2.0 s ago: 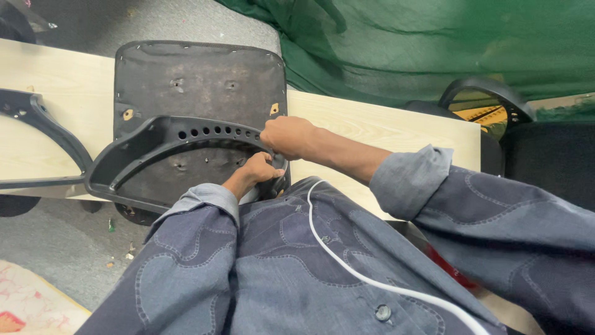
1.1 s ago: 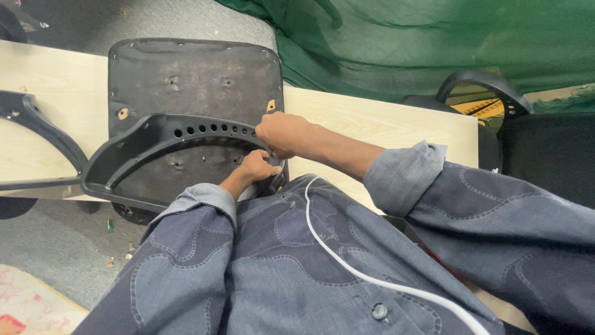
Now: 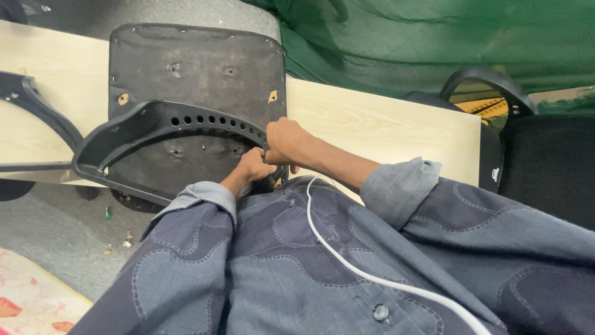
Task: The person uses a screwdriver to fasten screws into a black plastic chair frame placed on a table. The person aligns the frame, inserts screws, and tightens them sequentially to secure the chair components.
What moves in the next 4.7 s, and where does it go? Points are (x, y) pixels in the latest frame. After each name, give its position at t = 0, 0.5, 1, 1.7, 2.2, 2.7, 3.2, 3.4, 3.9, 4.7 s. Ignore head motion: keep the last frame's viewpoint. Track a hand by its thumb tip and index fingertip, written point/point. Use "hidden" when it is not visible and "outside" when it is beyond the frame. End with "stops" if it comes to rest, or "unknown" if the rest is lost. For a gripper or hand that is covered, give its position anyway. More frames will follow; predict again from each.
black plastic armrest frame with a row of holes: (178, 127) (181, 123) (194, 124) (201, 121) (196, 127) (209, 124) stops
screwdriver with red and black handle: hidden (280, 159) hidden hidden (297, 135) (288, 145) (289, 149) stops
left hand: (274, 169)/(261, 154) (273, 173)/(261, 154) (294, 154)/(285, 146) (299, 159)/(290, 148) (291, 159)/(284, 151) (218, 165)/(216, 162) (218, 155)/(209, 150) (220, 151)/(213, 148) (217, 158)/(213, 156) (211, 156)/(210, 159)
right hand: (269, 153)/(286, 157) (289, 157)/(280, 156) (283, 135)/(291, 128) (294, 138)/(298, 130) (297, 129)/(311, 142) (290, 141)/(297, 148) (289, 147)/(296, 152) stops

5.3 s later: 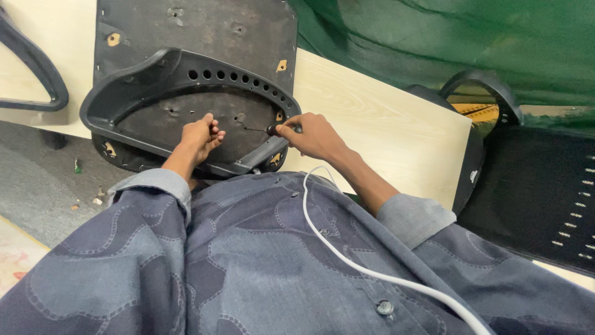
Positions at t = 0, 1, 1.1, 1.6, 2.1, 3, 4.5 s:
screwdriver with red and black handle: (274, 130) (285, 133) (285, 133) (288, 135) (287, 139) (289, 150) (275, 159)
small dark screw: hidden (233, 120) (235, 121) (238, 121) (238, 126) (244, 145) (226, 143)
left hand: (210, 115)/(215, 125) (230, 123)/(230, 118) (232, 125)/(233, 121) (232, 126)/(238, 119) (232, 126)/(239, 120) (237, 148)/(244, 144) (218, 141)/(226, 141)
right hand: (278, 128)/(283, 131) (300, 141)/(295, 134) (301, 140)/(296, 132) (305, 141)/(299, 136) (303, 142)/(298, 139) (305, 160)/(298, 144) (288, 174)/(285, 151)

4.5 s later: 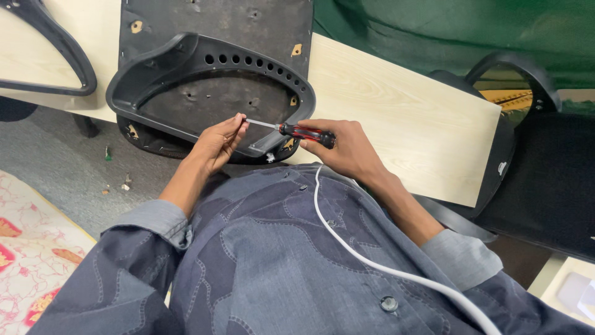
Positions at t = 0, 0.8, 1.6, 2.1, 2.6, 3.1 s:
screwdriver with red and black handle: (290, 130) (290, 127) (298, 128) (318, 132) (312, 131) (307, 132)
small dark screw: (244, 119) (246, 109) (252, 111) (288, 121) (283, 123) (276, 124)
left hand: (237, 117)/(244, 118) (239, 106)/(247, 108) (246, 110)/(255, 112) (260, 133)/(260, 127) (274, 144)/(268, 130) (275, 144)/(273, 140)
right hand: (302, 145)/(300, 123) (301, 144)/(300, 121) (306, 144)/(306, 123) (324, 143)/(326, 128) (316, 141)/(321, 129) (310, 141)/(315, 129)

